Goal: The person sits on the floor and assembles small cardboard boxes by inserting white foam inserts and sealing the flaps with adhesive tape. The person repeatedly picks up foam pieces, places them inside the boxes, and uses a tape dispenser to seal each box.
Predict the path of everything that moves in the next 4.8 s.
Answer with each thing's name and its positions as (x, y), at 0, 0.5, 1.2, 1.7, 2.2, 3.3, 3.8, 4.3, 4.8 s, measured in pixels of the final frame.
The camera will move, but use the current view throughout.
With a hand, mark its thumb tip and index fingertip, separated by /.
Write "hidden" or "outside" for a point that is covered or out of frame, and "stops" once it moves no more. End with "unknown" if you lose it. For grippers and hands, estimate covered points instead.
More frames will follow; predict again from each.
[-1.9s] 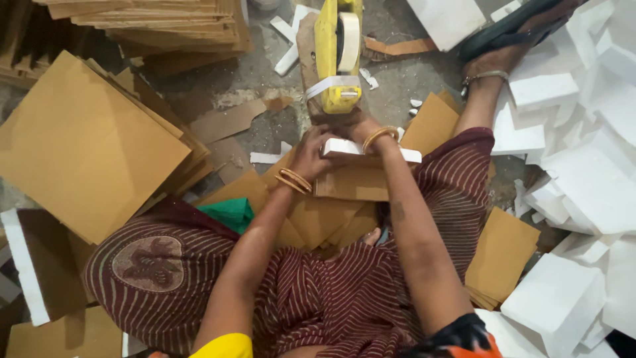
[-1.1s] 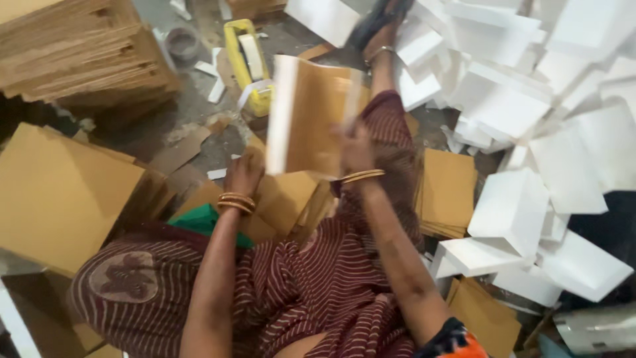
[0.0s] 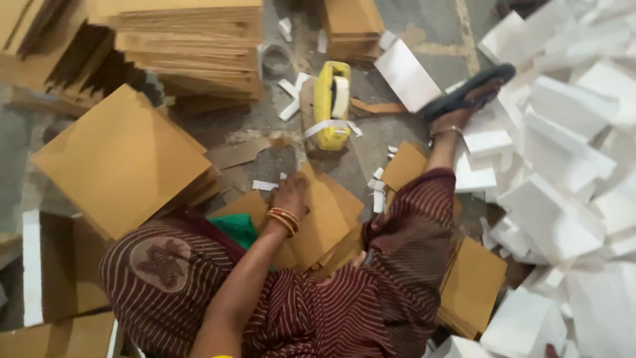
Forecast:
white L-shaped foam piece: (527, 326) (507, 182) (373, 167) (320, 211) (313, 213) (328, 202) (301, 170) (296, 176) (298, 179)
large brown cardboard sheet: (324, 212) (324, 212) (324, 212) (324, 212) (303, 171) (298, 188) hidden hidden hidden
small brown cardboard sheet: (474, 282) (474, 282) (474, 282) (474, 282) (474, 282) (474, 282) (474, 282) (474, 282) (465, 263)
left hand: (307, 209)/(303, 184) (286, 167)/(282, 150) (280, 171)/(275, 168) (270, 169)/(271, 171) (287, 175)/(283, 173) (338, 199)/(339, 182) (304, 158)/(307, 141) (308, 163)/(310, 135) (312, 170)/(310, 151)
right hand: (511, 233)/(542, 243) (469, 211)/(502, 199) (361, 206)/(371, 186) (333, 226)/(320, 213) (337, 226)/(311, 214) (324, 227)/(329, 209) (304, 195)/(306, 177) (315, 171)/(325, 144) (466, 260)/(492, 265)

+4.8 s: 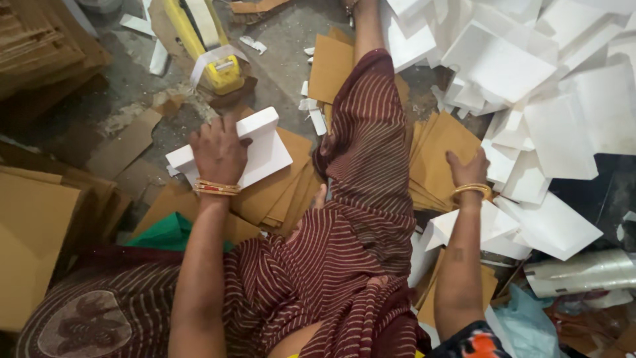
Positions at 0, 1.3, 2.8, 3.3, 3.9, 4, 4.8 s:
white L-shaped foam piece: (243, 151) (245, 145) (233, 132) (238, 132) (226, 130) (226, 129) (234, 128)
small brown cardboard sheet: (447, 159) (440, 124) (243, 153) (243, 155) (221, 156) (223, 156) (229, 156)
left hand: (247, 142)/(233, 123) (234, 131)/(230, 120) (235, 141)/(219, 120) (225, 131)/(223, 119) (193, 150)/(178, 130) (198, 153)/(180, 135) (208, 151)/(181, 131)
right hand: (448, 154)/(474, 148) (448, 132)/(448, 123) (270, 130)/(285, 86) (262, 131)/(269, 106) (253, 130)/(264, 105) (252, 131)/(260, 108) (254, 132)/(264, 111)

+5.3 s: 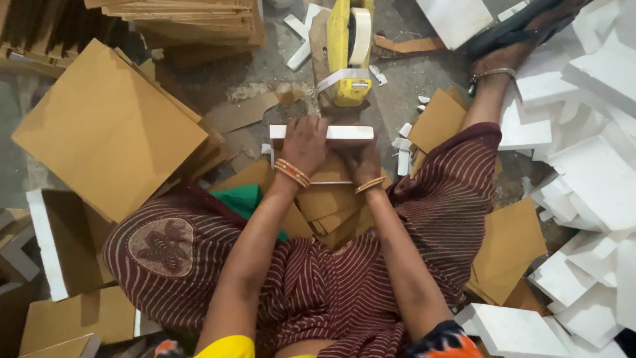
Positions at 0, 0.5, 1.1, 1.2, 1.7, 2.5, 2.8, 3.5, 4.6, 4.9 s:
white L-shaped foam piece: (328, 139) (330, 140) (327, 135) (327, 136) (328, 135) (331, 142) (338, 151) (352, 151) (372, 146) (374, 144)
small brown cardboard sheet: (330, 165) (334, 164) (332, 163) (333, 165) (334, 163) (335, 167) (339, 177) (344, 174) (368, 169) (374, 168)
left hand: (323, 136)/(326, 122) (323, 137)/(327, 125) (325, 138)/(322, 127) (328, 140)/(323, 126) (328, 142)/(324, 126) (323, 141)/(332, 127) (334, 151)/(344, 138) (311, 147)/(318, 123) (335, 147)/(338, 117) (352, 144)/(339, 131)
right hand: (342, 152)/(357, 138) (368, 74)/(367, 76) (360, 150)/(359, 146) (360, 149)/(360, 145) (363, 143)/(365, 144) (363, 122)/(358, 123) (370, 147)/(362, 139) (389, 166)/(390, 144) (345, 155)/(343, 152) (345, 156)/(342, 153)

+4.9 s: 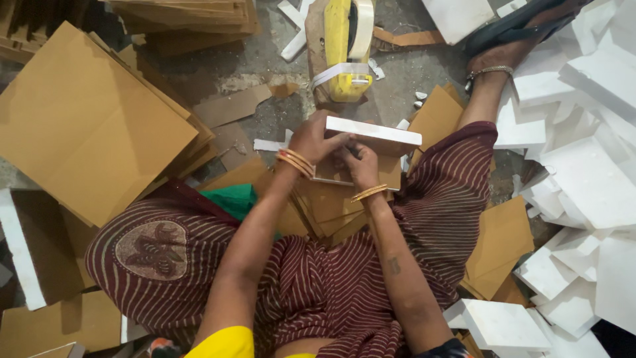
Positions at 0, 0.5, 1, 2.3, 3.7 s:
white L-shaped foam piece: (370, 137) (363, 137) (362, 135) (369, 154) (327, 129)
small brown cardboard sheet: (370, 161) (355, 161) (355, 158) (361, 181) (333, 156)
left hand: (348, 136)/(334, 123) (320, 137)/(326, 121) (321, 137)/(321, 127) (336, 161)/(331, 138) (319, 136)/(321, 124)
right hand: (340, 149)/(337, 146) (359, 109)/(360, 104) (342, 115)/(345, 116) (364, 121)/(363, 113) (371, 67)/(368, 68)

